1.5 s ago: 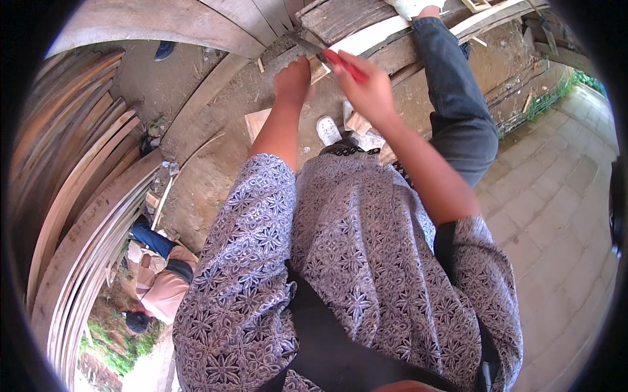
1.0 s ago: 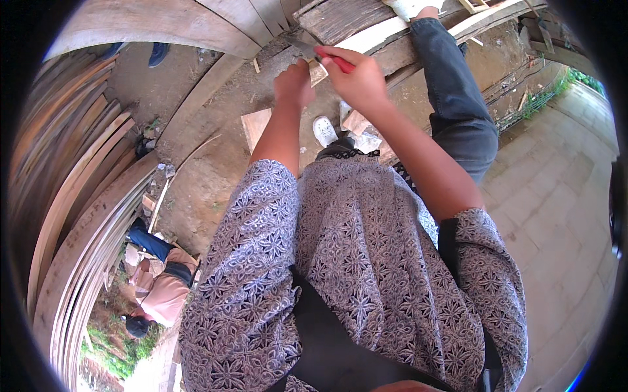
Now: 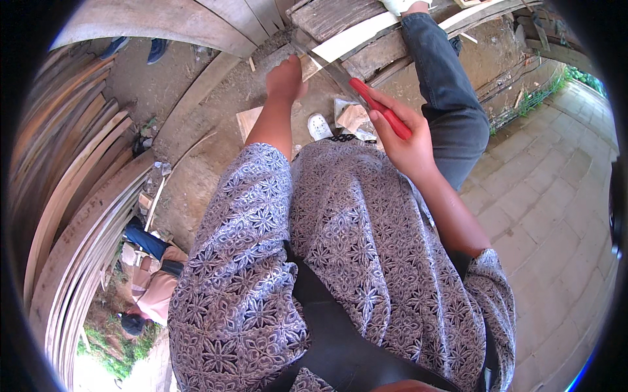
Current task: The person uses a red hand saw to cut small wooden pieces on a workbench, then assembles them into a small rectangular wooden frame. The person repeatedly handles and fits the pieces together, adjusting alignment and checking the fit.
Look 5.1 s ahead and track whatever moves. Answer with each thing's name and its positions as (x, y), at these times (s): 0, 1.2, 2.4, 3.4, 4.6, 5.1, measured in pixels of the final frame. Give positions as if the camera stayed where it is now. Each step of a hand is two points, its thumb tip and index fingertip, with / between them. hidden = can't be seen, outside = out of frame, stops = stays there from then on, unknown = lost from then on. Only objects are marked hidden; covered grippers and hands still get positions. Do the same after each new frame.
red-handled hand saw: (353, 84) (346, 88) (359, 84) (360, 61) (350, 86) (362, 110)
small cut wooden piece: hidden hidden hidden hidden (306, 65) outside
left hand: (302, 80)/(292, 66) (307, 82)/(295, 62) (305, 78)/(295, 64) (303, 77)/(294, 65) (307, 83)/(295, 61) (365, 14)/outside
right hand: (372, 114)/(371, 93) (358, 124)/(363, 101) (377, 117)/(382, 96) (378, 82)/(380, 72) (364, 119)/(368, 96) (366, 134)/(370, 110)

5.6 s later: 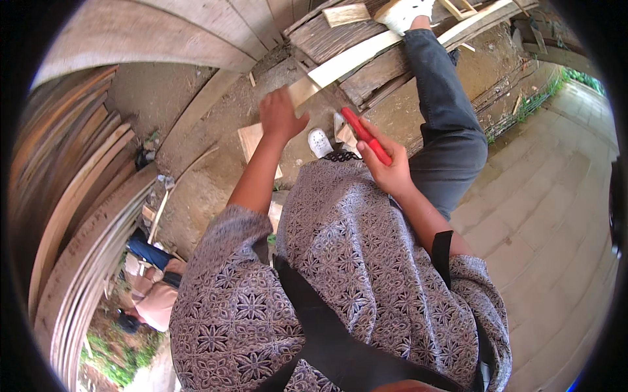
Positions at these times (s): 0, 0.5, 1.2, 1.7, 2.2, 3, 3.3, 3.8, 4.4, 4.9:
red-handled hand saw: (351, 120) (329, 98) (343, 111) (329, 90) (360, 130) (363, 132) (346, 113) (328, 89) (360, 118) (347, 115)
long pale wooden strip: (358, 56) (339, 50) stops
left hand: (299, 108)/(285, 86) (288, 92)/(283, 82) (288, 94)/(282, 81) (292, 95)/(287, 82) (292, 94)/(287, 82) (292, 93)/(288, 82) (292, 93)/(288, 83) (296, 93)/(291, 82) stops
right hand: (358, 146)/(362, 122) (344, 129)/(348, 104) (361, 148)/(365, 122) (344, 118)/(346, 97) (383, 174)/(388, 143) (388, 178)/(393, 146) (367, 153)/(370, 124) (340, 122)/(344, 98) (382, 160)/(388, 133) (366, 156)/(372, 129)

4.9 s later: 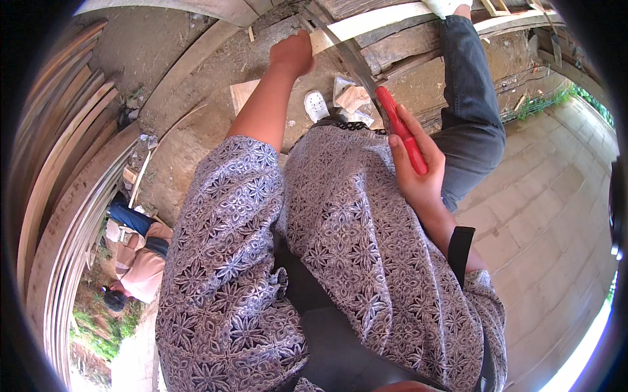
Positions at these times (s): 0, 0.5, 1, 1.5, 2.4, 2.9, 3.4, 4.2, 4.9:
red-handled hand saw: (377, 89) (357, 74) (356, 47) (363, 57) (369, 71) (360, 56) (363, 53) (370, 80) (347, 40)
right hand: (391, 138)/(401, 110) (366, 114)/(371, 85) (367, 85)/(373, 60) (373, 93)/(379, 67) (384, 112)/(388, 85) (371, 94)/(378, 69) (373, 89)/(380, 65) (382, 127)/(389, 98) (351, 66)/(360, 44)

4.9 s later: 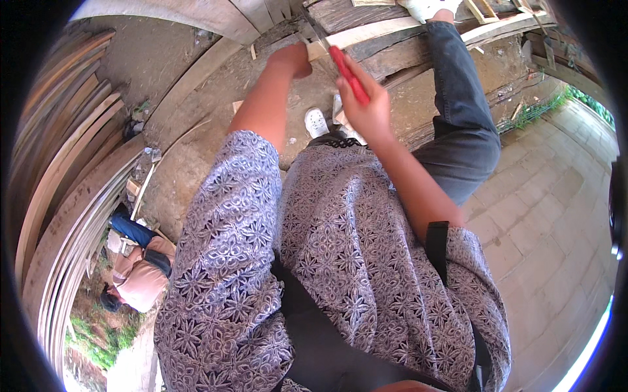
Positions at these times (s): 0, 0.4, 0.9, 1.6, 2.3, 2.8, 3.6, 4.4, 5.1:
red-handled hand saw: (336, 55) (371, 93) (347, 62) (380, 114) (368, 86) (364, 86) (349, 80) (360, 89) (365, 81)
long pale wooden strip: (373, 30) (373, 33) (373, 32) (375, 38) (376, 39) stops
left hand: (303, 66)/(297, 52) (306, 70)/(301, 58) (308, 71)/(304, 63) (310, 74)/(305, 63) (309, 75)/(305, 64) (319, 78)/(307, 80) (312, 81)/(306, 66) (313, 81)/(307, 67) (314, 78)/(311, 67)
right hand: (341, 79)/(349, 58) (385, 135)/(391, 107) (355, 96)/(363, 72) (397, 162)/(406, 131) (384, 121)/(388, 96) (377, 120)/(382, 93) (358, 108)/(361, 83) (373, 125)/(378, 102) (386, 112)/(388, 87)

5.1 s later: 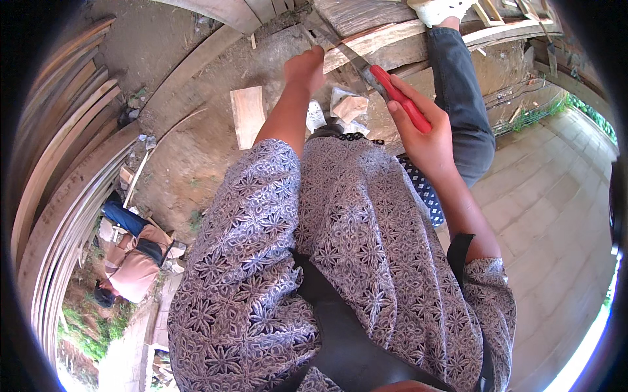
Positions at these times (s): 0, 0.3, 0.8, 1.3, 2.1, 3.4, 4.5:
red-handled hand saw: (373, 72) (372, 72) (384, 82) (357, 46) (379, 95) (349, 56) (343, 40)
right hand: (392, 104)/(395, 79) (395, 107)/(395, 81) (411, 123)/(414, 93) (373, 68)/(374, 48) (394, 138)/(399, 113) (359, 84)/(361, 63) (351, 60)/(354, 41)

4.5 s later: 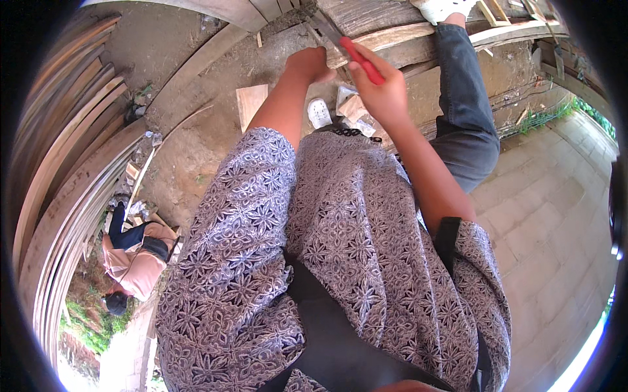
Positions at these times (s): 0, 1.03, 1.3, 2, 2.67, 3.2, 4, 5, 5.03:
red-handled hand saw: (345, 44) (389, 104) (339, 40) (350, 50) (353, 58) (352, 59) (369, 70) (376, 74) (375, 73)
left hand: (331, 72)/(318, 60) (331, 74)/(320, 61) (335, 72)/(325, 60) (332, 69)/(326, 58) (327, 73)/(321, 61) (325, 70)/(316, 58) (325, 67)/(314, 53) (321, 62)/(314, 61) (321, 61)/(313, 60)
right hand: (353, 64)/(357, 45) (401, 138)/(404, 110) (346, 57)/(346, 37) (363, 78)/(362, 55) (366, 88)/(369, 67) (364, 93)/(366, 71) (380, 104)/(384, 83) (391, 108)/(394, 88) (389, 109)/(393, 89)

